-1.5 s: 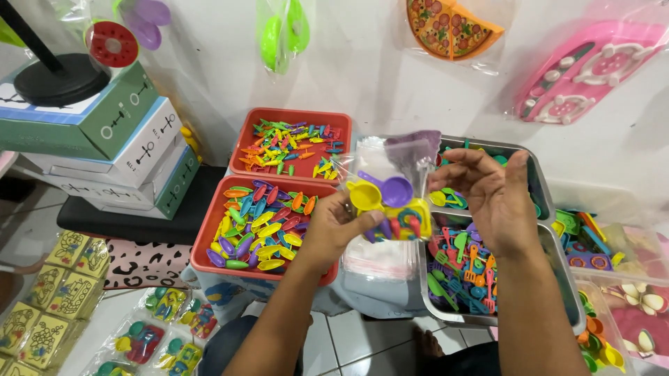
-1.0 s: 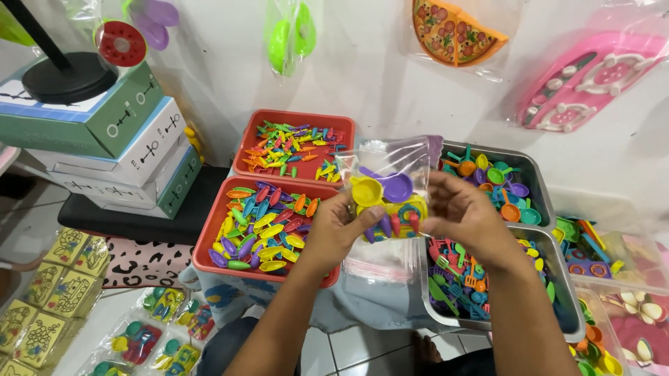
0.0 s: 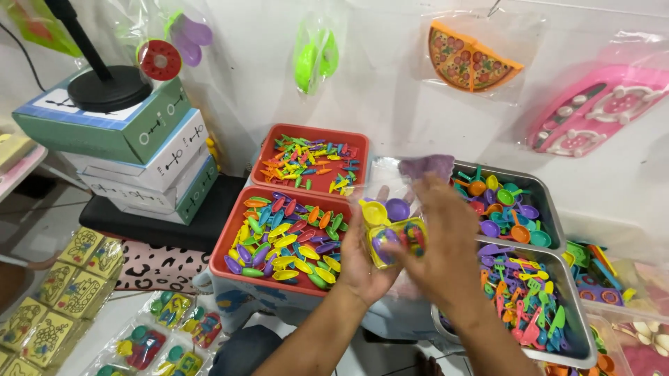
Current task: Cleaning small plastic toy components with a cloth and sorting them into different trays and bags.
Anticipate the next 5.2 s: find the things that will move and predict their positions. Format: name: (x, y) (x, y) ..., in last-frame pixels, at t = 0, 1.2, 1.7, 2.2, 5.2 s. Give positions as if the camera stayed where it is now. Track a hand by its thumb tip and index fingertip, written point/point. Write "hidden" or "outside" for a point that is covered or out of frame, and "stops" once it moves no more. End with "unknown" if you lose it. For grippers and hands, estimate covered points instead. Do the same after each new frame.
clear bag of colorful toy kitchen pieces: (391, 222) (382, 218) (380, 214) (387, 218) (172, 208)
left hand: (348, 196)/(395, 193) (370, 213)/(408, 203) (379, 216)/(398, 193) (376, 216)/(390, 201) (202, 232)/(183, 223)
right hand: (376, 245)/(412, 184) (381, 240)/(380, 195) (379, 244)/(388, 191) (417, 223)/(410, 214) unknown

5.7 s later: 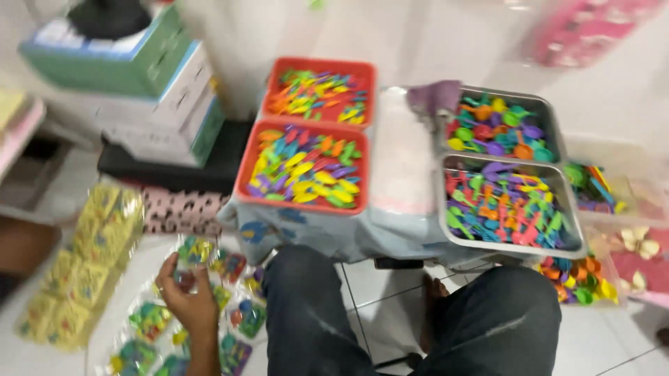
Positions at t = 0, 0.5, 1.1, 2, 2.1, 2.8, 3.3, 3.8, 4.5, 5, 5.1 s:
orange toy stove with purple burners: hidden hidden hidden (402, 220) (388, 216) (372, 230) (412, 274) (416, 256) (406, 244) (404, 232) (412, 249)
purple and white cleaning cloth: (436, 100) (436, 100) (436, 100) (436, 100) (436, 100) (453, 196) (459, 271) (466, 270) (453, 277) (437, 259) (444, 254)
left hand: (201, 269)/(175, 254) (216, 281)/(196, 264) (238, 332)/(241, 305) (406, 236)/(396, 196) (384, 211)/(385, 194) (393, 228)/(385, 209) (445, 252)/(446, 263) (432, 260)/(436, 252) (423, 236)/(434, 237) (380, 219)/(425, 209) (391, 225)/(433, 214)

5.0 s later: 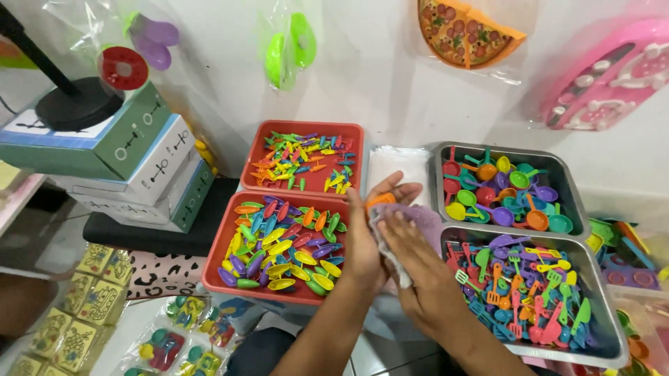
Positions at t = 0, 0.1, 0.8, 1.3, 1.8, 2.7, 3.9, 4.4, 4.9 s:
orange toy stove with purple burners: (380, 205) (389, 222) (386, 230) (354, 219) (359, 220) (369, 221) (418, 250) (430, 235) (432, 245)
purple and white cleaning cloth: (408, 234) (410, 230) (405, 238) (342, 273) (342, 255) (366, 268) (466, 254) (466, 249) (455, 241)
left hand: (350, 194)/(403, 176) (363, 199)/(413, 180) (355, 203)/(400, 183) (312, 187)/(354, 170) (338, 204)/(406, 186) (328, 195)/(380, 169) (412, 221)/(420, 251) (408, 210)/(433, 234) (409, 213)/(409, 194)
right hand: (395, 269)/(382, 222) (400, 260)/(390, 212) (394, 245)/(394, 212) (369, 278)/(364, 253) (390, 270)/(378, 219) (387, 275)/(377, 251) (454, 251)/(433, 235) (461, 225)/(461, 229) (463, 236)/(448, 249)

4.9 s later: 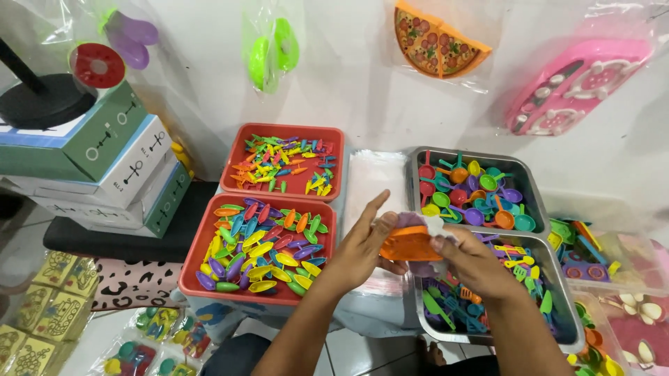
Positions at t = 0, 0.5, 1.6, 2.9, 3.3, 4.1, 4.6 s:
orange toy stove with purple burners: (410, 244) (408, 241) (380, 209) (373, 211) (376, 206) (386, 200) (376, 208)
purple and white cleaning cloth: (429, 234) (448, 237) (394, 237) (425, 222) (386, 248) (398, 255) (408, 250)
left hand: (388, 213)/(388, 196) (396, 218)/(412, 211) (364, 198)/(389, 176) (351, 194)/(371, 174) (355, 195)/(376, 170) (368, 205)/(388, 175) (354, 196)/(374, 171)
right hand: (438, 236)/(425, 248) (450, 224)/(448, 218) (412, 250)/(393, 216) (439, 217)/(433, 208) (396, 268)/(384, 235) (398, 243)/(389, 237) (407, 247)/(398, 229)

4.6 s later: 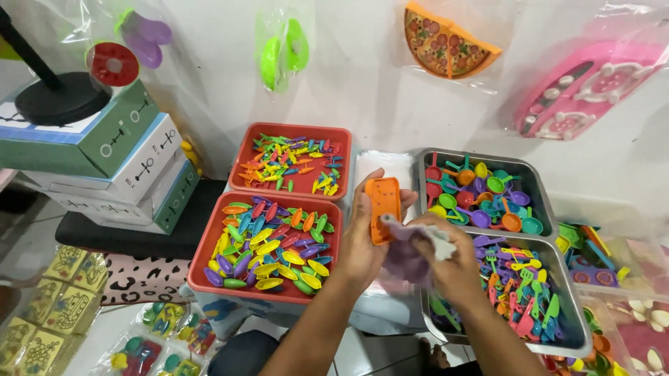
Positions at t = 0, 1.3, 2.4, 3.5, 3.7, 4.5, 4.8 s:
orange toy stove with purple burners: (383, 209) (400, 232) (388, 217) (387, 211) (398, 207) (400, 227) (393, 206)
purple and white cleaning cloth: (414, 251) (421, 231) (427, 239) (406, 242) (399, 245) (429, 236) (399, 243)
left hand: (361, 196)/(381, 171) (390, 214)/(415, 232) (379, 199)/(395, 216) (373, 204)/(401, 212) (377, 211)/(397, 219) (383, 214)/(408, 230) (372, 208)/(392, 216)
right hand: (413, 248)/(405, 229) (427, 231)/(412, 213) (440, 245)/(431, 213) (416, 261)/(397, 225) (411, 264)/(392, 228) (425, 247)/(413, 218) (406, 265)/(389, 233)

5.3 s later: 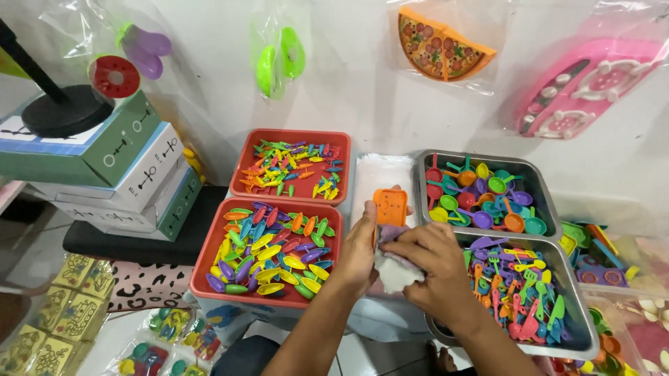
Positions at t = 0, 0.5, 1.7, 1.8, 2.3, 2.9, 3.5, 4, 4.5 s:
orange toy stove with purple burners: (390, 212) (389, 221) (388, 221) (388, 221) (373, 243) (365, 222) (380, 242) (367, 219) (372, 217)
purple and white cleaning cloth: (396, 261) (424, 246) (436, 224) (454, 216) (408, 245) (388, 238) (404, 225) (392, 261) (400, 246)
left hand: (364, 203)/(405, 213) (371, 206)/(396, 209) (372, 201)/(374, 214) (373, 200)/(373, 216) (333, 202)/(358, 205) (354, 199)/(371, 178) (377, 214)/(386, 190) (350, 206)/(369, 188) (365, 201)/(382, 173)
right hand: (403, 275)/(382, 250) (432, 249)/(421, 216) (450, 212)/(447, 206) (467, 206)/(465, 203) (397, 263)/(396, 226) (377, 273)/(374, 235) (384, 266)/(387, 211) (379, 280)/(377, 252) (388, 266)/(383, 232)

